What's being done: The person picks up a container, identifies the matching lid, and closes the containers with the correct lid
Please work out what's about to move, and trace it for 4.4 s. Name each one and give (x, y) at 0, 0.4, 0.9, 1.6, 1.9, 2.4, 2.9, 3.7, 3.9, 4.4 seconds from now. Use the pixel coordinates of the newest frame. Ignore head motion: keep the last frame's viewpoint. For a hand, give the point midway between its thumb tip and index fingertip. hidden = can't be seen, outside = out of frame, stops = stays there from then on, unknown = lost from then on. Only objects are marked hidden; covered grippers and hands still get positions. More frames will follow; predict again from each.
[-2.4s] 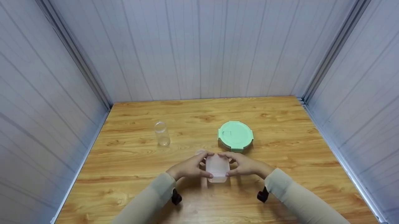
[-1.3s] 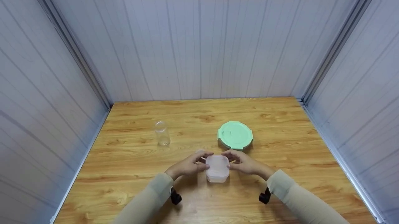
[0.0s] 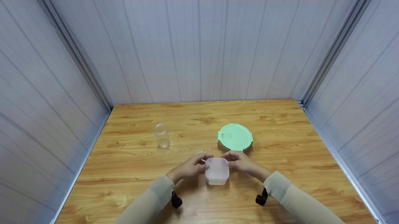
square translucent plastic container with lid: (217, 170) (217, 171) (217, 171) (217, 171) (217, 170) (216, 169) (212, 161) (208, 146) (207, 144) (205, 136)
left hand: (209, 161) (210, 163) (210, 170) (209, 171) (209, 171) (208, 169) (204, 160) (199, 146) (199, 143) (196, 137)
right hand: (221, 160) (221, 159) (220, 163) (221, 165) (221, 165) (221, 163) (216, 156) (214, 140) (214, 137) (212, 132)

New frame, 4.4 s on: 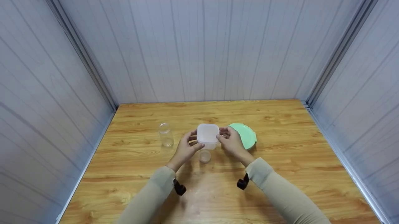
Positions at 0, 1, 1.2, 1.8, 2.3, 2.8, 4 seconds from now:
left hand: (199, 136) (197, 132) (196, 133) (195, 136) (194, 137) (191, 140) (181, 147)
right hand: (215, 131) (211, 129) (210, 130) (207, 134) stops

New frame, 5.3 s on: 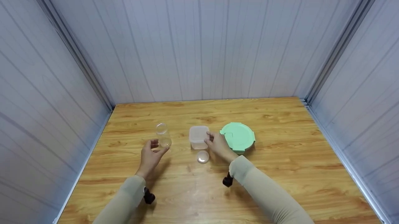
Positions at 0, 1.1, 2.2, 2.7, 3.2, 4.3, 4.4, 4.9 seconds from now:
clear cylindrical jar: (163, 135) (163, 135) (164, 136) (167, 137) (171, 137) (178, 140) (180, 140) (186, 142)
left hand: (161, 143) (161, 134) (163, 133) (166, 133) (170, 134) (178, 139) (179, 139) (185, 141)
right hand: (204, 135) (204, 135) (204, 134) (203, 134) (206, 132) (210, 133) (210, 134) (212, 138)

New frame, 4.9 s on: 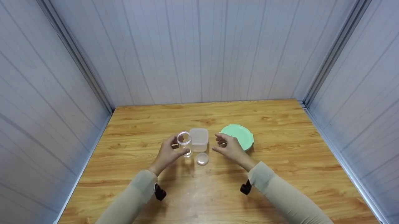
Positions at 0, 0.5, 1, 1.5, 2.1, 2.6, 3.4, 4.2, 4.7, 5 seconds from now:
clear cylindrical jar: (185, 144) (192, 147) (200, 151) (209, 155) (215, 159) (219, 164) (222, 170) stops
left hand: (185, 143) (192, 145) (201, 149) (209, 153) (215, 157) (220, 162) (222, 168) stops
right hand: (211, 140) (213, 144) (214, 151) (214, 156) (217, 163) (221, 168) (222, 173) stops

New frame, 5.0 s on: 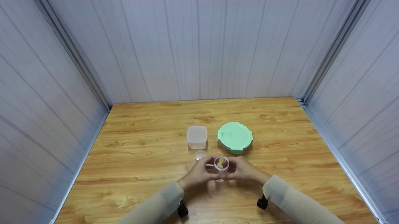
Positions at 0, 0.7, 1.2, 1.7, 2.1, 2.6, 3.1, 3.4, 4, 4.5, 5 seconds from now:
small round translucent jar lid: (201, 156) (201, 156) (201, 156) (201, 156) (202, 157) (203, 158) (203, 157) (202, 155) (203, 150) (206, 148) (214, 153)
left hand: (220, 167) (203, 160) (198, 157) (200, 156) (201, 157) (202, 159) (202, 158) (202, 156) (202, 151) (206, 149) (214, 155)

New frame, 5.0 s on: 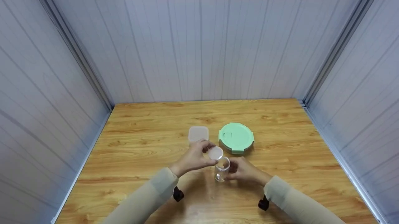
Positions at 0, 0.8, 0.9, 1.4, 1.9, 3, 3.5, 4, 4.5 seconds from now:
small round translucent jar lid: (215, 153) (223, 162) stops
left hand: (215, 155) (223, 163) (223, 163) (223, 163) (222, 162) (218, 168) (219, 170) (223, 170) (223, 170)
right hand: (220, 172) (221, 172) (221, 171) (221, 171) (221, 171) (226, 161) (221, 160) stops

